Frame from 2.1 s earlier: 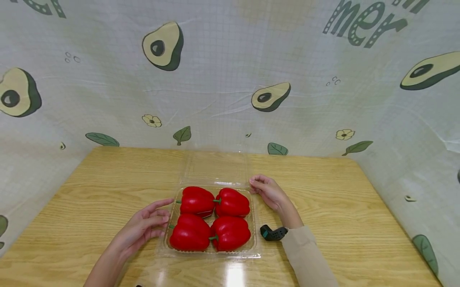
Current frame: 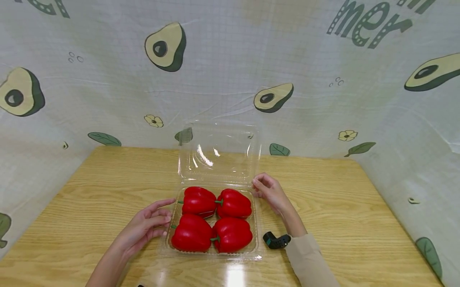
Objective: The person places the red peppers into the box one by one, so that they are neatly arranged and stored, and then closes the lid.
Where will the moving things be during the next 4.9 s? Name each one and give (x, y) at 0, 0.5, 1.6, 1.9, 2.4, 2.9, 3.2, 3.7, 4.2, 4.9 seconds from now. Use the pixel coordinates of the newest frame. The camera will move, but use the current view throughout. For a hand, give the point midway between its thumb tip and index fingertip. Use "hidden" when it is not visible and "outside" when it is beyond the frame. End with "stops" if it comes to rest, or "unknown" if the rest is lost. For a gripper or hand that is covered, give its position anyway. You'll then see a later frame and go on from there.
clear plastic clamshell box lid: (219, 151) (219, 152) (219, 161) (218, 164) (218, 165) (216, 180) (216, 191) (215, 195) (215, 200) (214, 208)
right hand: (255, 184) (255, 185) (257, 189) (257, 189) (259, 189) (260, 191) (260, 190) (261, 187) (260, 188) (256, 200)

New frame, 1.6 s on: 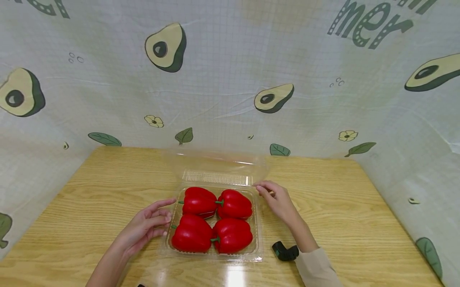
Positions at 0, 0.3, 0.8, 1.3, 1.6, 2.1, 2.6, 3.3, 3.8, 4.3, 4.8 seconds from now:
clear plastic clamshell box lid: (219, 162) (218, 165) (218, 166) (216, 180) (216, 191) (215, 195) (215, 201) (214, 208) (214, 216) stops
right hand: (257, 189) (258, 190) (259, 190) (260, 192) (261, 191) (261, 187) (260, 189) (257, 200) (256, 209) (253, 213) (253, 214)

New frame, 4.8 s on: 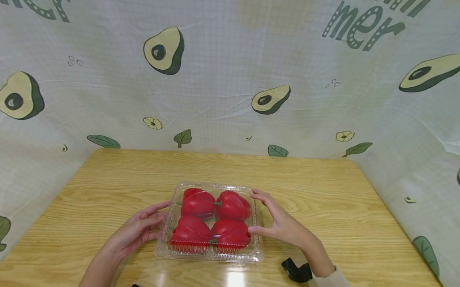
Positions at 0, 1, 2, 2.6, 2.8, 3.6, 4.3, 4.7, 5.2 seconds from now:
left hand: (166, 212) (165, 220) (159, 252) (158, 261) stops

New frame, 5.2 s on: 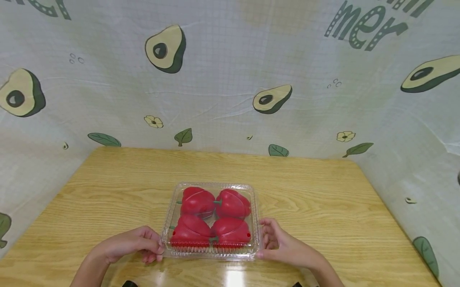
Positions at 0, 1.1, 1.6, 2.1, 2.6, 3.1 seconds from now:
right hand: (260, 242) (261, 262) stops

